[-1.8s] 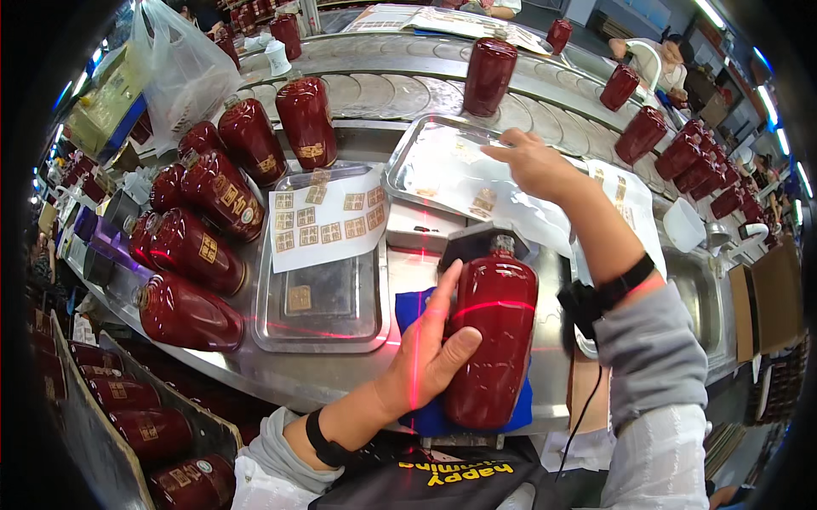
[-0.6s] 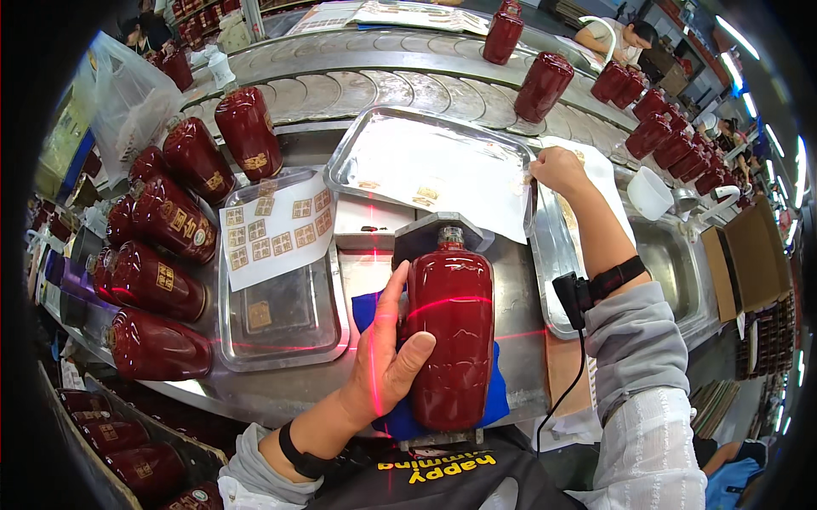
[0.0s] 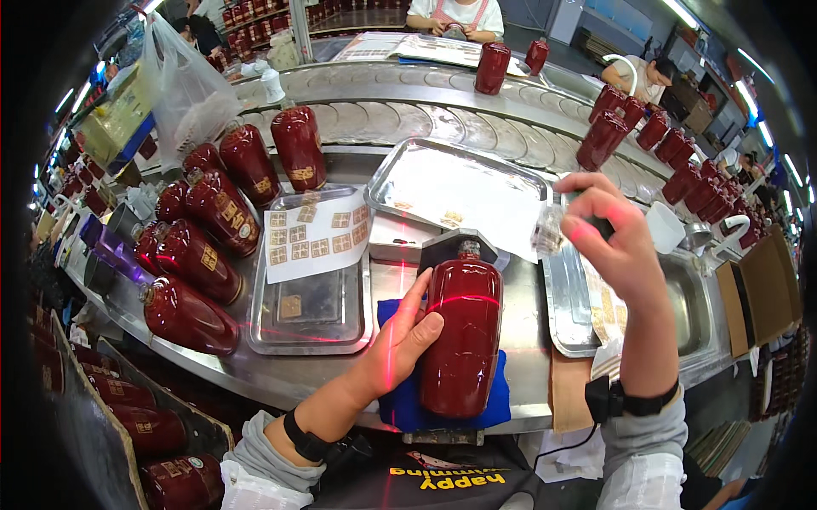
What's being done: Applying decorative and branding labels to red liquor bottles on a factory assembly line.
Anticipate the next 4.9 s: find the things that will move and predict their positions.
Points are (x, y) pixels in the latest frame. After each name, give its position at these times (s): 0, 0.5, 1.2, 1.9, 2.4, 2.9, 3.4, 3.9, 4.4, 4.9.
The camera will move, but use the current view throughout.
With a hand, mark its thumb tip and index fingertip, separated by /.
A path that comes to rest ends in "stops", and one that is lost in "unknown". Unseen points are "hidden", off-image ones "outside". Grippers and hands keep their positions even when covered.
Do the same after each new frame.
gold character logo decal: (549, 229) (478, 313) stops
green squeegee: hidden hidden hidden hidden hidden hidden (503, 280) (521, 262) (512, 320) (512, 320)
left hand: (441, 316)/(437, 267) (467, 328)/(430, 270) (470, 334)/(428, 271) (452, 289)/(433, 256) (461, 285)/(447, 253) (462, 319)/(434, 257) (465, 330)/(429, 258) (471, 330)/(432, 259) (466, 327)/(428, 260) (460, 323)/(427, 258)
right hand: (568, 222)/(576, 218) (488, 287)/(493, 282) (487, 285)/(493, 278) (486, 321)/(490, 278) (485, 323)/(487, 283) (488, 324)/(488, 284) (500, 288)/(506, 262) (522, 253)/(530, 238) (490, 332)/(503, 287) (484, 332)/(504, 281)

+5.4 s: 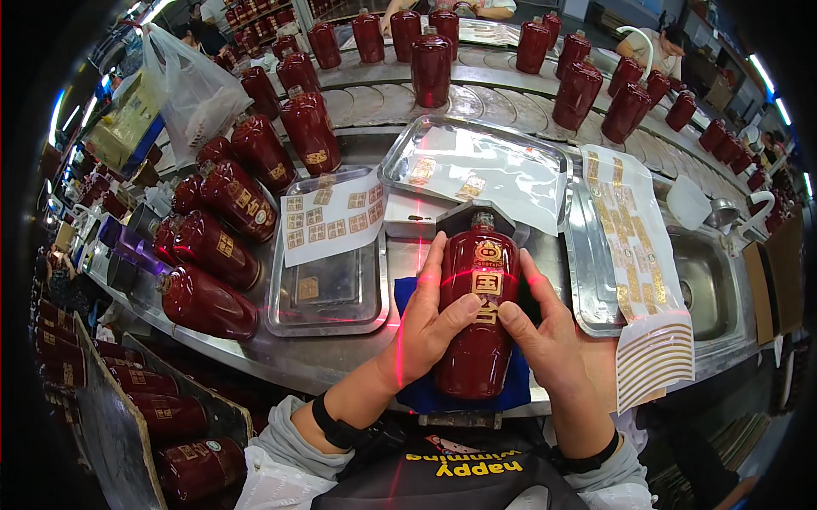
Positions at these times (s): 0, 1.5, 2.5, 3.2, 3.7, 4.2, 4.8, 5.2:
green squeegee: (527, 298) hidden (487, 209) (512, 322) (521, 313) (500, 241) hidden hidden
left hand: (474, 297)/(443, 238) (496, 395)/(507, 311) (437, 336)/(417, 275) (476, 397)/(464, 310) (486, 400)/(500, 329) (456, 278)/(451, 216) (408, 323)/(405, 263) (405, 329)/(395, 279)
right hand: (499, 308)/(521, 254) (511, 299)/(520, 258) (491, 223)/(495, 204) (514, 307)/(519, 299) (525, 302)/(522, 300) (492, 250)/(501, 231) (668, 259)/(652, 239) (669, 248)/(660, 244)

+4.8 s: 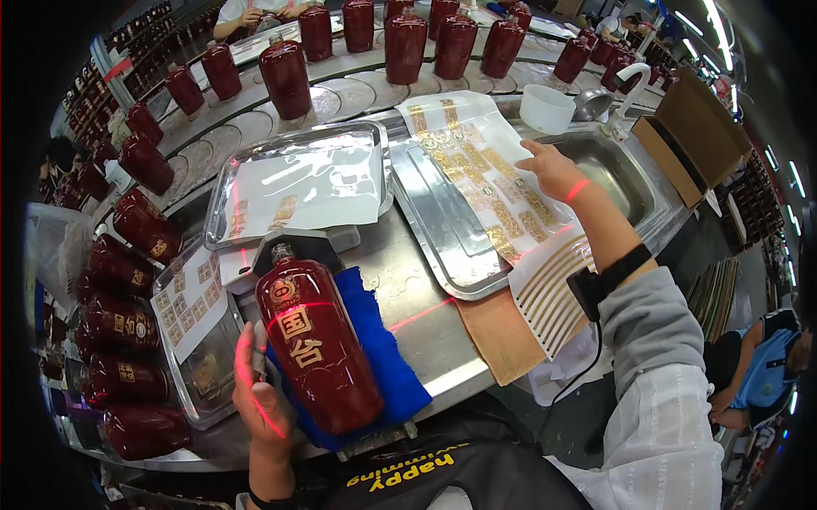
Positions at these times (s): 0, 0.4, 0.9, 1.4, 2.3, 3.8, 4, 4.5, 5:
gold band decal with green seal: hidden (526, 184) (536, 184) (577, 189) (538, 177) (378, 321) (371, 331) (356, 340) (372, 351)
left hand: (258, 389)/(247, 325) (266, 391)/(255, 337) (261, 386)/(258, 333) (252, 391)/(238, 336) (562, 276)/(528, 181) (268, 321)/(286, 313) (275, 349)/(295, 332) (261, 365)/(272, 345) (281, 381)/(286, 372)
right hand: (540, 175)/(513, 162) (539, 162)/(528, 162) (533, 153)/(539, 155) (603, 194)/(605, 191) (552, 215)/(555, 200) (466, 340)/(468, 331) (458, 332)/(463, 324) (463, 340)/(465, 331) (477, 329)/(479, 333)

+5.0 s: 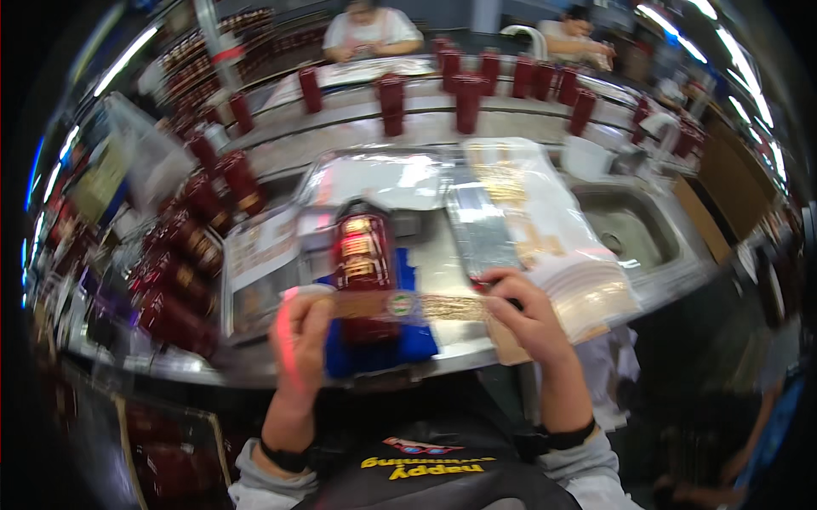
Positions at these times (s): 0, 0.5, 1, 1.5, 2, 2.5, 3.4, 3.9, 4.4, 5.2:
gold band decal with green seal: (402, 306) (352, 320) (347, 311) (331, 306) (388, 306) (400, 302) hidden hidden hidden (403, 348)
left hand: (322, 305)/(328, 302) (279, 328)/(291, 327) (297, 315)/(309, 315) (287, 322)/(298, 317) (336, 294)/(358, 282) (301, 290)/(314, 290) (330, 301)/(332, 262) (414, 379)/(423, 285) (413, 330)/(426, 286) (379, 364)/(383, 358)
right hand: (489, 303)/(491, 309) (446, 304)/(455, 305) (431, 300)/(431, 288) (410, 328)/(414, 310) (429, 332)/(428, 325) (439, 316)/(450, 317) (466, 331)/(475, 312) (430, 350)/(423, 335) (427, 323)/(437, 310) (426, 321)/(452, 310)

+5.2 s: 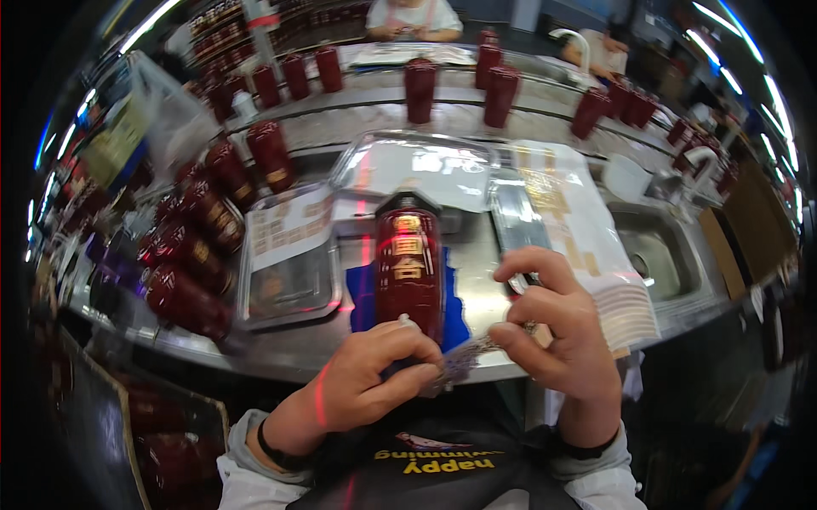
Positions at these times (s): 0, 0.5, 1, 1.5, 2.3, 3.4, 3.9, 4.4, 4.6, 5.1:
gold band decal with green seal: (460, 360) (414, 309) (420, 307) (421, 308) (411, 303) (439, 293) stops
left hand: (429, 373)/(433, 367) (389, 306)/(385, 310) (391, 300)/(382, 307) (392, 299)/(379, 304) (386, 312)/(370, 269) (347, 299)/(356, 301) (376, 328)/(385, 322) (519, 426)/(513, 423) (522, 415)/(516, 414) (507, 407)/(505, 404)
right hand: (490, 336)/(515, 327) (465, 299)/(477, 300) (469, 298)/(481, 301) (467, 300)/(477, 304) (476, 328)/(489, 278) (457, 351)/(478, 319) (480, 381)/(502, 365) (529, 403)/(536, 392) stops

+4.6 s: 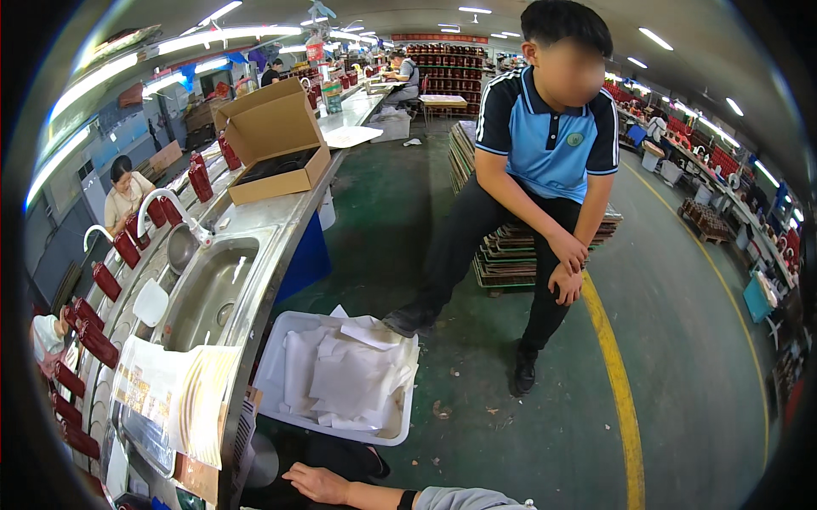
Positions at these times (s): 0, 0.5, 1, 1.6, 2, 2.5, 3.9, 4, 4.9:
left hand: outside outside outside (284, 506)/(283, 506) (285, 506)/(283, 507) (285, 505)/(286, 504) (233, 504)/(230, 505) (231, 498)/(223, 494) outside
right hand: (293, 486)/(286, 477) (294, 486)/(286, 477) (293, 485)/(286, 476) (296, 482)/(289, 473) (295, 481)/(288, 471) (298, 478)/(291, 468) (286, 469)/(284, 464) (283, 471)/(282, 466) (289, 468)/(287, 468)

